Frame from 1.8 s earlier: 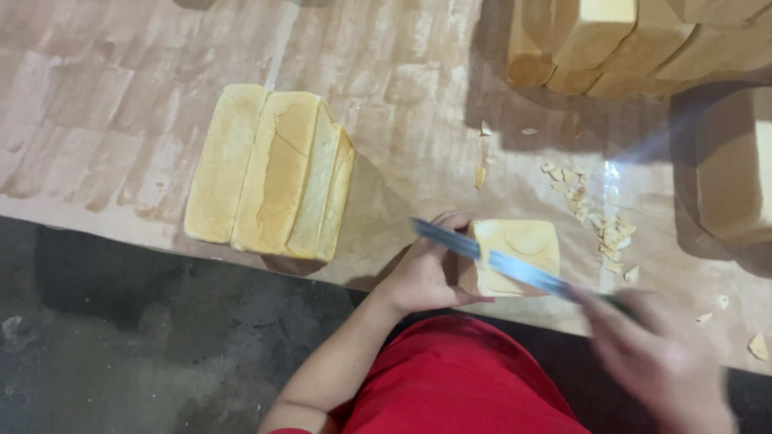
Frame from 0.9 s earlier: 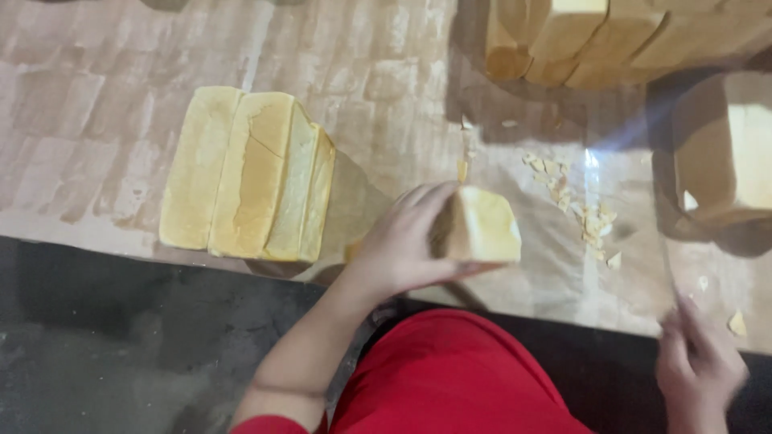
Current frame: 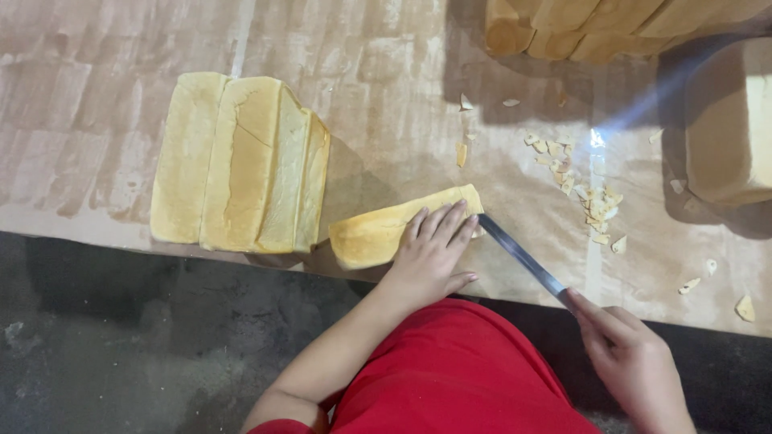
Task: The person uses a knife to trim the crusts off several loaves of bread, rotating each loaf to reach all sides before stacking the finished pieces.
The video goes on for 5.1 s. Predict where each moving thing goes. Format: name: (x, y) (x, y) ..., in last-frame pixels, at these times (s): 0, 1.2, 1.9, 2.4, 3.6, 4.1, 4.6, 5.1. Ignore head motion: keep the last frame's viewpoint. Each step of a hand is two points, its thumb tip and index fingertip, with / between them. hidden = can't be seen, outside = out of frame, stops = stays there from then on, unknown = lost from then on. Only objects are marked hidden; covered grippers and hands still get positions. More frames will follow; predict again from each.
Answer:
green-handled serrated knife: (552, 285) (532, 223) (536, 234) (536, 234) (544, 264) (540, 270) (544, 283) (538, 245)
golden bread loaf: (404, 227) (419, 223) (323, 181) (350, 180) (405, 240) (408, 237) (414, 244) (389, 230)
left hand: (476, 279)/(476, 216) (364, 251)/(363, 243) (308, 250)/(293, 245) (381, 246)/(350, 204) (455, 253)/(445, 207) (459, 255)/(448, 209) (380, 265)/(376, 268) (353, 268)/(348, 247)
right hand: (581, 323)/(577, 292) (500, 226)/(503, 201) (342, 245)/(339, 200) (620, 228)/(624, 217) (558, 287)/(546, 260) (557, 293)/(547, 268) (565, 311)/(559, 282) (558, 273)/(551, 247)

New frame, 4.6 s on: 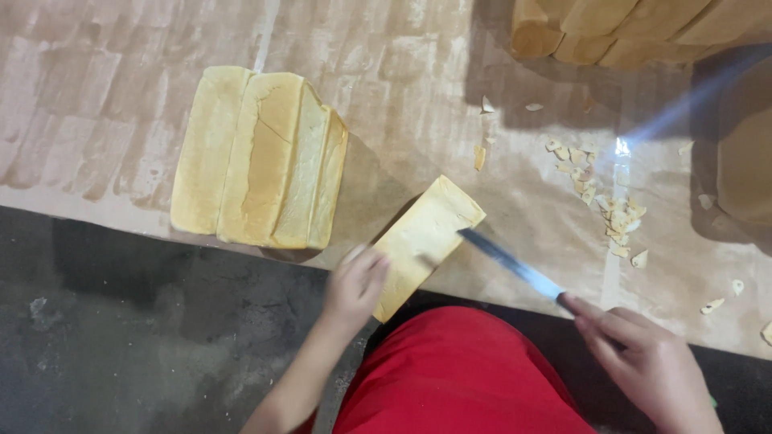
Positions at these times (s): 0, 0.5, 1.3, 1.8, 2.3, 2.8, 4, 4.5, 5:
green-handled serrated knife: (555, 293) (551, 253) (498, 232) (525, 229) (527, 221) (519, 229) (522, 197) (565, 220) (544, 218)
golden bread loaf: (422, 245) (398, 229) (407, 217) (404, 216) (394, 212) (350, 190) (351, 161) (349, 166) (363, 174)
pale bread loaf: (748, 154) (748, 154) (748, 154) (748, 154) (748, 154) (748, 154) (482, 227) (476, 232) (488, 239)
left hand: (387, 264)/(382, 266) (361, 265)/(357, 243) (426, 220)/(401, 177) (445, 232)/(419, 178) (444, 240)/(419, 172) (377, 233)/(366, 178) (380, 224)/(377, 178) (378, 255)/(378, 192) (381, 236)/(349, 184)
right hand: (575, 323)/(571, 293) (571, 284)/(564, 256) (510, 252)/(497, 228) (536, 252)/(529, 228) (554, 248)/(551, 224) (714, 174)/outside (561, 251)/(567, 223) (575, 261)/(584, 234) (527, 278)/(564, 215)

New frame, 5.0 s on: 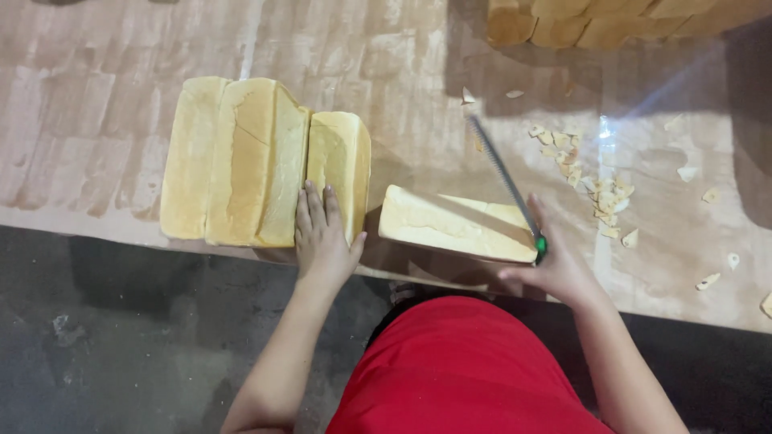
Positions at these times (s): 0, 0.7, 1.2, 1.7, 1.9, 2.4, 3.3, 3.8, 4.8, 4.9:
green-handled serrated knife: (519, 203) (477, 218) (448, 230) (446, 229) (459, 232) (464, 231) (665, 209) (520, 172) (656, 189) (663, 185)
golden bread loaf: (338, 175) (391, 205) (388, 198) (388, 200) (385, 199) (381, 209) (326, 205) (312, 180) stops
pale bread loaf: (458, 225) (481, 201) (481, 201) (481, 201) (481, 201) (481, 201) (481, 201) (446, 221) (438, 207) (442, 200)
left hand: (362, 234)/(326, 186) (386, 254)/(351, 212) (418, 274)/(353, 207) (417, 272)/(349, 210) (418, 274)/(346, 210) (402, 276)/(339, 218) (327, 263)/(294, 262) (445, 292)/(396, 204) (465, 251)/(428, 163) (498, 239)/(460, 151)
right hand: (508, 263)/(537, 198) (512, 260)/(507, 228) (464, 254)/(447, 230) (467, 255)/(452, 230) (474, 254)/(459, 231) (487, 260)/(471, 235) (627, 201)/(648, 172) (507, 260)/(539, 183) (646, 226)/(653, 200) (639, 226)/(659, 198)

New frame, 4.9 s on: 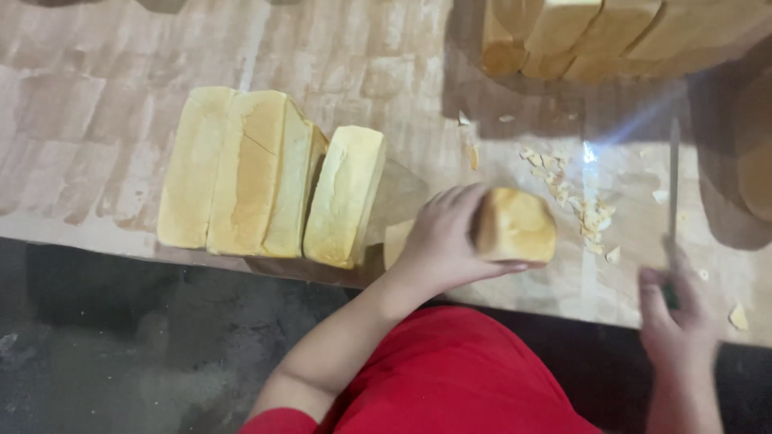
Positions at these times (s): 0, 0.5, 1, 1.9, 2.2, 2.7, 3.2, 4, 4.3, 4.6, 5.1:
green-handled serrated knife: (672, 235) (622, 263) (605, 353) (574, 297) (566, 282) (575, 286) (553, 297) (582, 227) (541, 189) stops
pale bread loaf: (489, 229) (508, 260) (499, 249) (491, 253) (474, 234) (473, 220) (474, 219) (459, 217) (444, 204) (300, 181) (221, 172)
left hand: (522, 271)/(492, 185) (452, 299)/(460, 231) (496, 322)/(515, 275) (439, 280)/(430, 211) (440, 281)/(404, 209) (445, 294)/(406, 222) (450, 271)/(440, 232) (446, 301)/(420, 239) (437, 254)/(415, 219) (333, 255)/(282, 233) (145, 188)/(166, 174)
right hand: (648, 271)/(668, 247) (597, 285)/(597, 263) (616, 380)/(616, 345) (569, 311)/(593, 272) (541, 241)/(544, 232) (569, 235)/(566, 217) (563, 317)/(557, 290) (588, 252)/(594, 236) (503, 228)/(519, 196) (352, 201)/(352, 190) (366, 235)/(380, 202)

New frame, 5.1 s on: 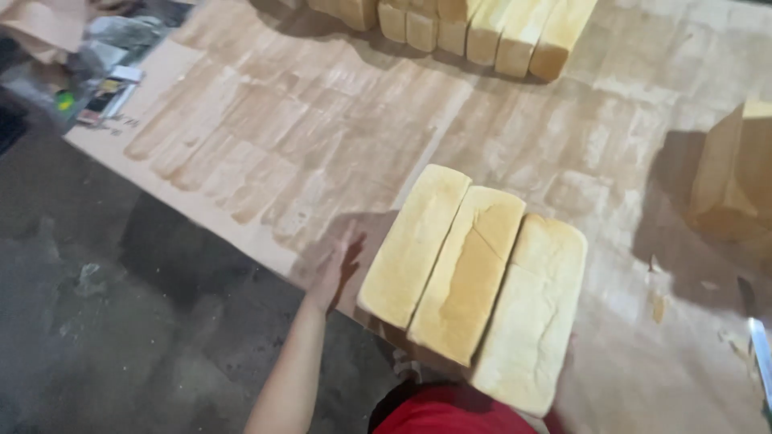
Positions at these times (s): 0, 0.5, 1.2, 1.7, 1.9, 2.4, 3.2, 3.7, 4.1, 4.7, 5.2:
green-handled serrated knife: (761, 350) (761, 350) (761, 350) (761, 350) (761, 350) (761, 350) (761, 414) outside outside outside outside
stack of bread loaves: (442, 265) (350, 125) outside outside stops
golden bread loaf: hidden hidden (389, 77) (465, 95) stops
pale bread loaf: (533, 311) (405, 141) outside (511, 85) stops
golden bread loaf: hidden hidden hidden outside outside outside (648, 418) (665, 388) outside outside outside
left hand: (340, 241)/(351, 227) (245, 103)/(249, 93) (267, 31)/(247, 20) (516, 342)/(551, 304) (526, 389)/(544, 374) outside outside/(685, 380) outside/(669, 356) outside outside outside
right hand: (550, 367)/(579, 338) (424, 210)/(445, 189) (403, 102)/(420, 75) (681, 370)/(743, 365) outside outside (748, 429)/(754, 420) outside outside outside outside

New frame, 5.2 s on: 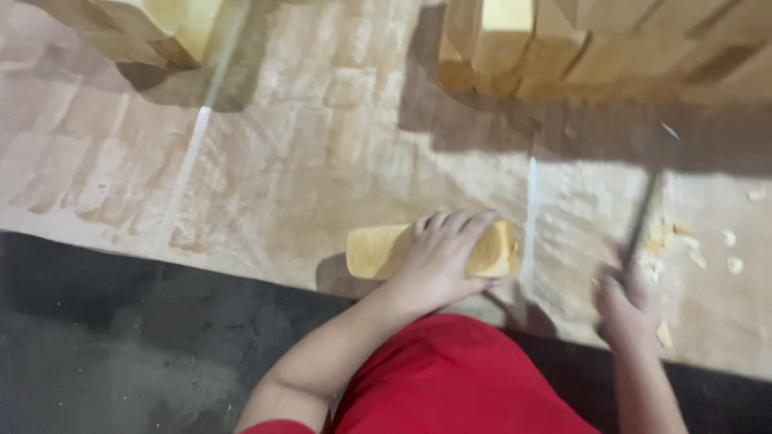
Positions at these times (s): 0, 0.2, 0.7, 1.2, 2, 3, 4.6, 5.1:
green-handled serrated knife: (633, 247) (566, 237) (549, 249) (522, 270) (578, 267) (637, 234) (520, 254) (521, 246)
golden bread loaf: (432, 250) (451, 257) (455, 232) (478, 223) (489, 231) (278, 103) stops
golden bread loaf: (609, 14) (609, 14) (609, 14) (609, 14) (609, 14) (609, 14) hidden (407, 227)
left hand: (489, 288)/(488, 208) (381, 277)/(386, 215) (464, 267)/(463, 187) (473, 270)/(455, 198) (475, 276)/(457, 195) (483, 298)/(486, 269) (382, 273)/(371, 230) (457, 255)/(475, 200)
right hand: (605, 275)/(614, 248) (549, 251)/(536, 235) (591, 252)/(587, 223) (546, 285)/(527, 257) (604, 290)/(603, 262) (612, 234)/(617, 218) unknown

